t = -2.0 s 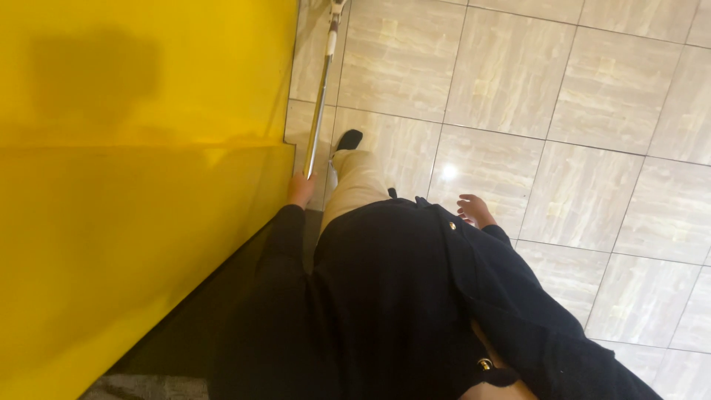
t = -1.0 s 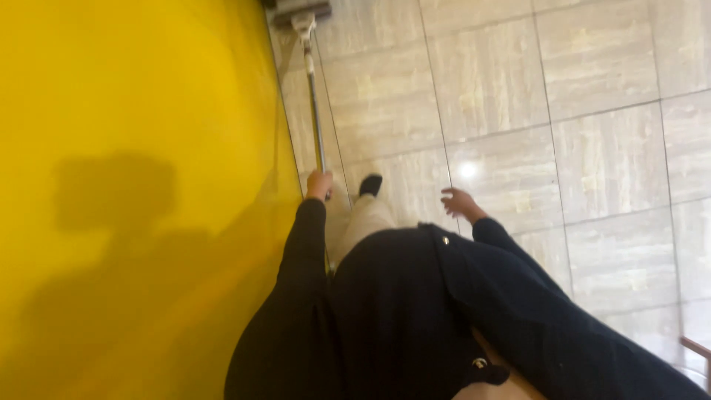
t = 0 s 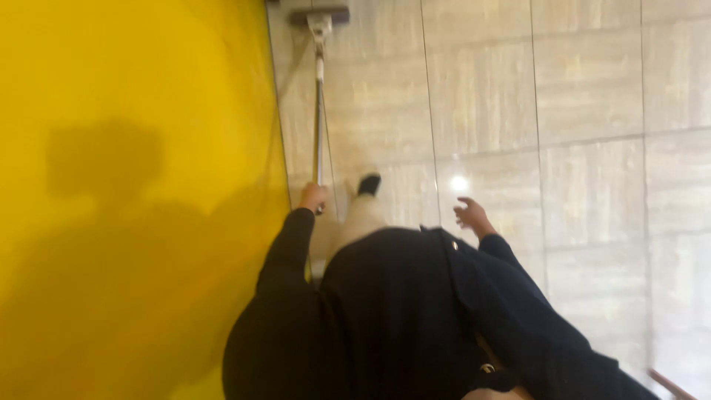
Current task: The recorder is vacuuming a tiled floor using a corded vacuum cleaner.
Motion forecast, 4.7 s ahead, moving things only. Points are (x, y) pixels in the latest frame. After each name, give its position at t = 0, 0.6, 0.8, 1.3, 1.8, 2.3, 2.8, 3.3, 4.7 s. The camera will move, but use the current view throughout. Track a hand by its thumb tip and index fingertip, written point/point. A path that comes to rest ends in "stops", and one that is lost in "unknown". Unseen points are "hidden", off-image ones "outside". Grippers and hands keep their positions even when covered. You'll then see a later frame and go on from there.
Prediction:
sponge mop with metal handle: (319, 106) (325, 91) (320, 107) (312, 108) (299, 64) (301, 81) (300, 122) (294, 69) (287, 74)
left hand: (326, 187)/(324, 198) (337, 172)/(325, 172) (325, 194)/(310, 181) (319, 197)/(309, 179) (297, 134)/(292, 119) (310, 159)/(297, 140) (304, 213)/(293, 195) (306, 142)/(297, 126) (291, 145)/(282, 127)
right hand: (455, 209)/(457, 200) (447, 215)/(450, 208) (456, 209)/(458, 203) (459, 212)/(461, 209) (457, 195)/(459, 188) (454, 188)/(456, 182) (461, 194)/(463, 188) stops

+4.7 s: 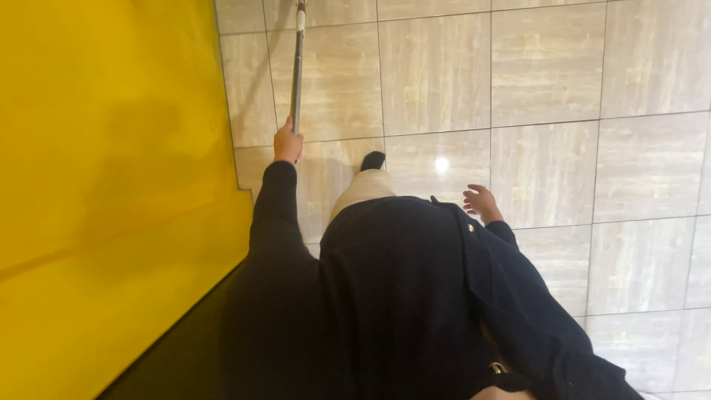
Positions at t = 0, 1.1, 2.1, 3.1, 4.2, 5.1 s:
sponge mop with metal handle: (299, 56) (311, 107) (317, 70) (318, 57) (326, 98) (340, 50)
left hand: (298, 135)/(289, 114) (317, 202)/(306, 179) (316, 152)/(307, 125) (322, 143)/(313, 118) (332, 187)/(322, 161) (341, 137)/(333, 110)
right hand: (465, 192)/(467, 186) (473, 205)/(474, 198) (465, 189)/(467, 181) (475, 193)/(477, 186) (484, 207)/(485, 200) (471, 189)/(473, 180)

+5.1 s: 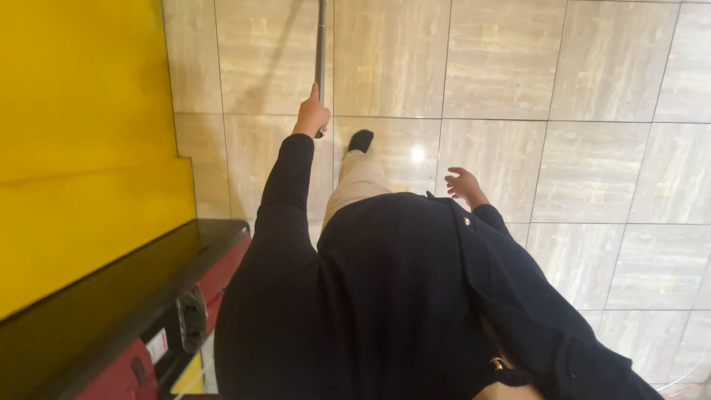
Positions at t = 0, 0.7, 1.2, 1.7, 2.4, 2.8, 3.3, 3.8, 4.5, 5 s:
sponge mop with metal handle: (322, 20) (307, 65) (322, 15) (326, 36) (317, 53) (306, 12) (318, 24) (313, 67) outside (304, 23)
left hand: (319, 115)/(311, 84) (308, 159)/(299, 127) (317, 98)/(310, 66) (338, 129)/(324, 104) (326, 141)/(315, 118) (300, 85)/(296, 64) (323, 120)/(312, 93) (313, 164)/(305, 140) (325, 30)/(318, 8) (307, 118)/(298, 95)
right hand: (446, 178)/(448, 169) (447, 202)/(451, 195) (452, 171)/(454, 164) (449, 182)/(451, 175) (437, 209)/(439, 203) (427, 199)/(430, 192) (435, 165)/(437, 157) (440, 197)/(443, 190) (445, 169)/(448, 162) (443, 175)/(445, 168)

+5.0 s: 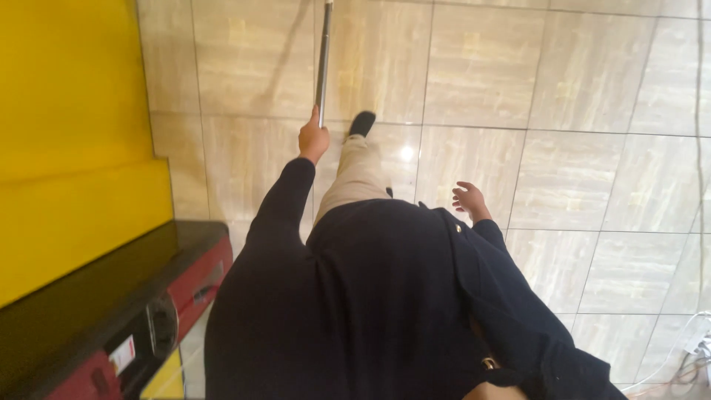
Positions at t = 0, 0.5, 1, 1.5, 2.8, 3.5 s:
sponge mop with metal handle: (325, 33) (329, 74) outside (344, 21) outside (323, 99)
left hand: (322, 127)/(315, 104) (327, 172)/(317, 148) (342, 70)/(333, 32) (338, 110)/(333, 86) (369, 43)/(362, 17) (313, 205)/(309, 180)
right hand: (454, 190)/(457, 183) (446, 205)/(448, 198) (461, 186)/(464, 179) (456, 189)/(458, 182) (462, 185)/(464, 174) (453, 207)/(455, 200)

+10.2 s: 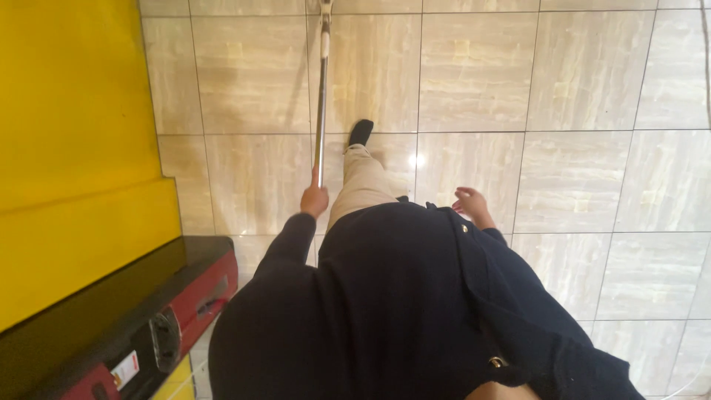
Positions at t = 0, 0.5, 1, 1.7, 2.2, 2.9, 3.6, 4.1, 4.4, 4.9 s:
sponge mop with metal handle: (323, 84) (312, 82) outside (298, 73) (312, 61) outside (304, 84) outside outside (316, 79)
left hand: (323, 188)/(312, 164) (315, 184)/(305, 161) (309, 70)/(303, 46) (294, 189)/(288, 156) (310, 165)/(303, 137) (330, 60)/(321, 32) (306, 186)/(295, 163) (306, 46)/(300, 20) (324, 59)/(319, 33) (313, 185)/(305, 160)
right hand: (457, 192)/(456, 189) (447, 196)/(448, 193) (445, 188)/(447, 186) (446, 185)/(449, 182) (448, 189)/(450, 187) (452, 163)/(453, 159) (445, 190)/(448, 188) (452, 180)/(453, 178) (449, 175)/(449, 173) (446, 182)/(447, 180)

